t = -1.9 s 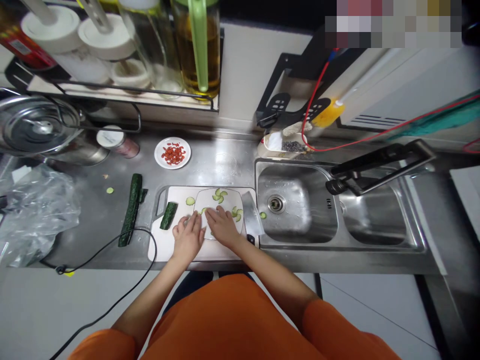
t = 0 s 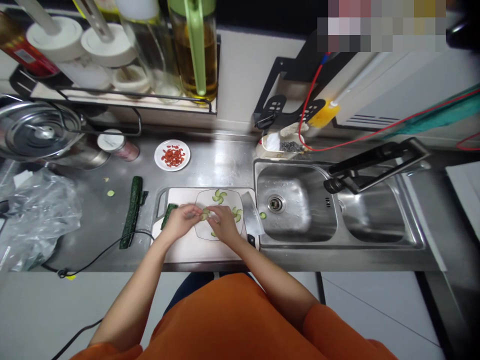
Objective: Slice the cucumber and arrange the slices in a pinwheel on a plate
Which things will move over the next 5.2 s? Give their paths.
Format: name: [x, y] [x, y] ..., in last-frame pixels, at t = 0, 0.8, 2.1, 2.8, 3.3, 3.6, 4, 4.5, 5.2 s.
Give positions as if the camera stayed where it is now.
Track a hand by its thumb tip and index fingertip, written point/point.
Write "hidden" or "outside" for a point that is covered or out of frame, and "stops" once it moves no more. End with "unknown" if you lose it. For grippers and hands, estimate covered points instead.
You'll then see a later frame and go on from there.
small white plate of red berries: [172, 155] [172, 155] [172, 155] [172, 155] [172, 155] [172, 155] [172, 155] [173, 156] [179, 187]
short cucumber piece: [169, 214] [169, 214] [169, 214] [169, 214] [169, 214] [169, 214] [169, 214] [169, 214] [164, 227]
left hand: [202, 214]/[201, 213] [203, 217]/[202, 212] [198, 208]/[201, 205] [199, 207]/[202, 206] [199, 207]/[201, 206] [194, 197]/[192, 196] [169, 167]/[162, 165] [170, 172]/[169, 171] [167, 195]/[166, 196]
right hand: [209, 216]/[206, 210] [209, 221]/[206, 221] [209, 214]/[210, 210] [207, 216]/[207, 210] [207, 215]/[206, 211] [212, 214]/[211, 210] [225, 217]/[224, 215] [227, 218]/[224, 218] [165, 241]/[164, 227]

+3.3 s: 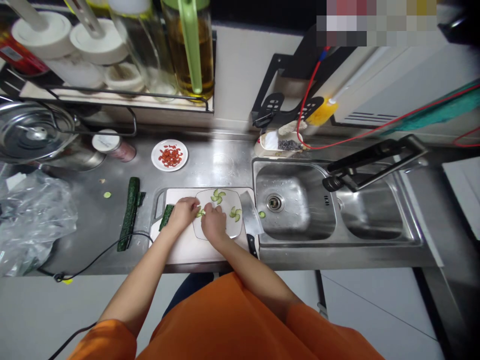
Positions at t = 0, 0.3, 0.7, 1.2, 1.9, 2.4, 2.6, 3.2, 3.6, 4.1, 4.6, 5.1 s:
small white plate of red berries: [169, 155] [169, 155] [169, 155] [170, 156] [177, 188] [175, 195] stops
short cucumber piece: [167, 215] [167, 215] [167, 215] [167, 215] [161, 229] [159, 238] [159, 234] stops
red goji berry: hidden hidden hidden hidden hidden hidden hidden hidden [173, 205] [195, 209] [201, 213] [201, 213]
left hand: [197, 207]/[199, 206] [193, 198]/[191, 197] [166, 167]/[159, 165] [168, 172]/[167, 171] [165, 196]/[163, 196] unknown
right hand: [205, 215]/[205, 211] [210, 214]/[210, 210] [224, 218]/[223, 215] [226, 219]/[223, 218] [163, 243]/[162, 228] [165, 255]/[159, 235] [182, 250]/[178, 237] [215, 238]/[211, 232] [217, 232]/[214, 230] [206, 214]/[204, 214] stops

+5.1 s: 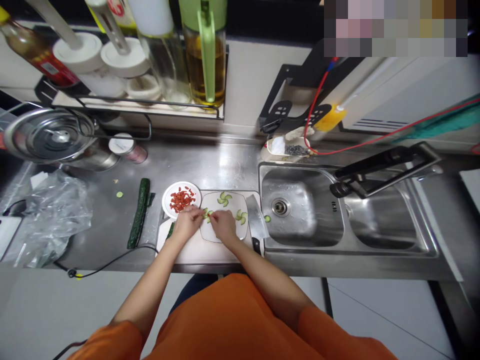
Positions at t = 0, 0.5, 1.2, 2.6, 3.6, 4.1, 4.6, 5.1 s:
left hand: [201, 215]/[205, 213] [202, 217]/[208, 214] [202, 216]/[208, 214] [203, 216]/[207, 214] [204, 217]/[207, 214] [204, 217]/[207, 214] [181, 204]/[182, 203] [180, 204]/[180, 202]
right hand: [212, 216]/[210, 219] [211, 215]/[209, 219] [211, 214]/[211, 218] [208, 217]/[210, 217] [209, 218]/[211, 219] [210, 217]/[210, 217] [217, 217]/[216, 217] [223, 218]/[221, 219]

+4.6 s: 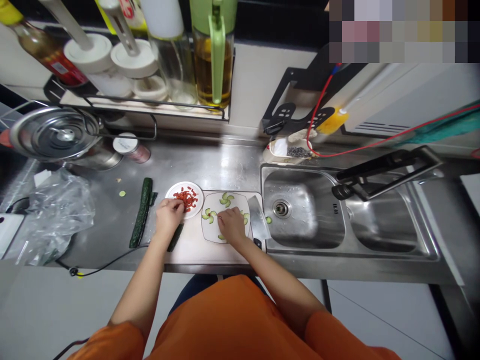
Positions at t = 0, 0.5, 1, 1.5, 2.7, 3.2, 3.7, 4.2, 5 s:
red goji berry: hidden hidden [184, 204] [224, 211] [227, 200] stops
left hand: [184, 204]/[185, 203] [183, 204]/[182, 202] [184, 203]/[183, 204] [219, 211]/[220, 211] [223, 203]/[228, 199] [223, 203]/[227, 199] [222, 203]/[226, 198] [221, 204]/[225, 200] [183, 197]/[181, 197]
right hand: [219, 218]/[218, 218] [226, 219]/[223, 220] [226, 220]/[224, 221] [226, 211]/[225, 210] [232, 199]/[229, 202] [232, 199]/[229, 201] [233, 199]/[230, 200] [234, 200]/[230, 201] [235, 207]/[232, 207]

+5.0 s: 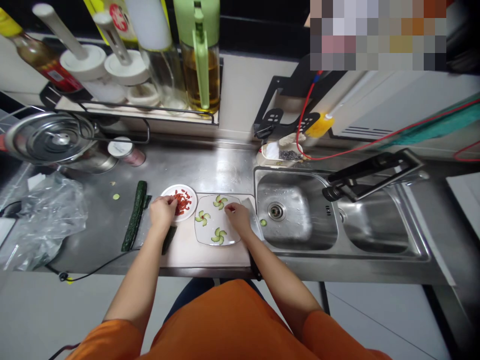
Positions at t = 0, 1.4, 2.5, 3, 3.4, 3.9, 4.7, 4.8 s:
red goji berry: [177, 201] [237, 219] stops
left hand: [177, 199]/[175, 199] [236, 220]/[237, 221] [236, 221]/[235, 224] [236, 222]/[234, 225] [230, 217]/[229, 218] [228, 218]/[229, 219] [233, 221]/[234, 219] [233, 222]/[234, 219]
right hand: [228, 209]/[224, 209] [241, 217]/[237, 219] [240, 216]/[238, 218] [241, 216]/[239, 219] [238, 214]/[239, 214] [238, 212]/[238, 213] [238, 218]/[237, 219] [238, 218]/[237, 219]

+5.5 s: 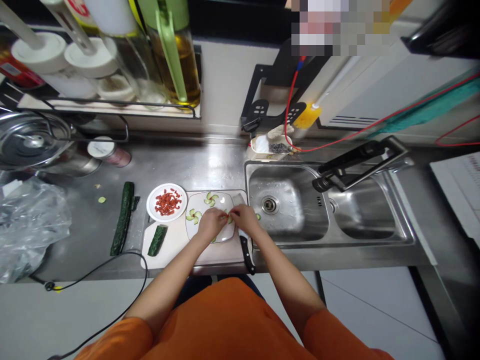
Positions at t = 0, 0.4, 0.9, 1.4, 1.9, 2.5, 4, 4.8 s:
red goji berry: hidden hidden hidden hidden hidden [166, 205] [212, 233] [212, 234]
left hand: [226, 217]/[227, 216] [228, 217]/[227, 217] [227, 217]/[226, 217] [208, 211]/[207, 208] [165, 205]/[164, 204] [166, 203]/[166, 201] [209, 235]/[211, 235] [209, 235]/[211, 235]
right hand: [233, 213]/[230, 214] [232, 214]/[229, 215] [233, 214]/[230, 214] [237, 210]/[234, 212] [219, 219]/[216, 222] [217, 222]/[215, 226] [215, 234]/[213, 236] [216, 234]/[214, 235]

